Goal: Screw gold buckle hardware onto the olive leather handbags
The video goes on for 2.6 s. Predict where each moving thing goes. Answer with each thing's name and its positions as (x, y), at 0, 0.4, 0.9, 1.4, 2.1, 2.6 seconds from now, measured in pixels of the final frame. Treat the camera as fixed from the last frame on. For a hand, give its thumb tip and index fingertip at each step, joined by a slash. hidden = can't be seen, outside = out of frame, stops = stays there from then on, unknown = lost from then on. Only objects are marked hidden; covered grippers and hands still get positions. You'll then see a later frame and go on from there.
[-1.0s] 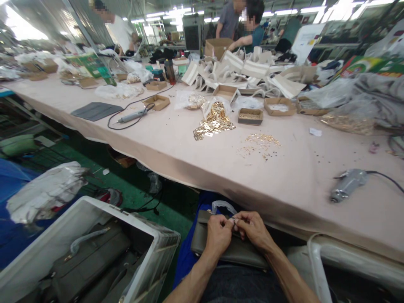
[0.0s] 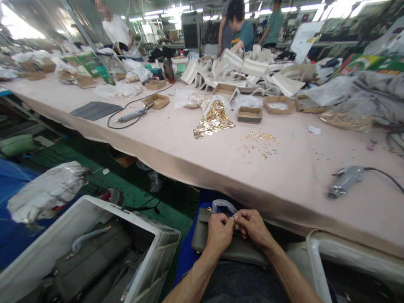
gold buckle: (234, 220) (231, 223) (230, 223) (232, 227) (225, 222) (228, 221)
left hand: (232, 218)/(230, 231) (228, 226)/(231, 229) (227, 225)/(230, 228) (228, 231)/(234, 232) (224, 228)/(228, 230) (225, 225)/(231, 229)
right hand: (235, 216)/(236, 225) (234, 216)/(234, 222) (232, 225)/(233, 224) (231, 217)/(235, 224) (227, 223)/(227, 224) (229, 216)/(229, 222)

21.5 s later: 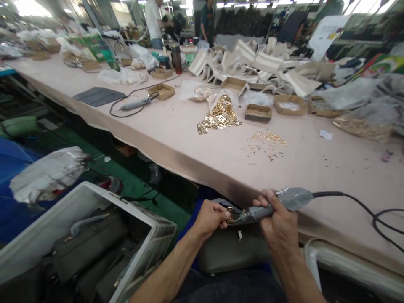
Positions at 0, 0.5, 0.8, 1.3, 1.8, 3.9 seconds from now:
gray corded electric screwdriver: (278, 205) (276, 206) (276, 206) (277, 208) (261, 212) (348, 177)
right hand: (266, 192)/(273, 192) (264, 193)/(272, 193) (263, 193)/(271, 194) (262, 194)/(270, 195) (237, 205)/(241, 208) unknown

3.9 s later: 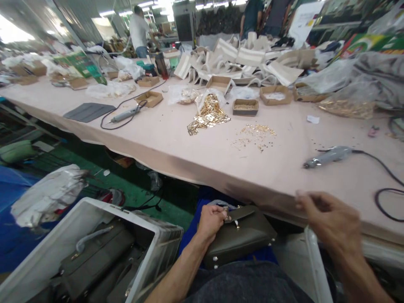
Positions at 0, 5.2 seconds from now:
clear plastic bag of gold hardware: (347, 106) (304, 82)

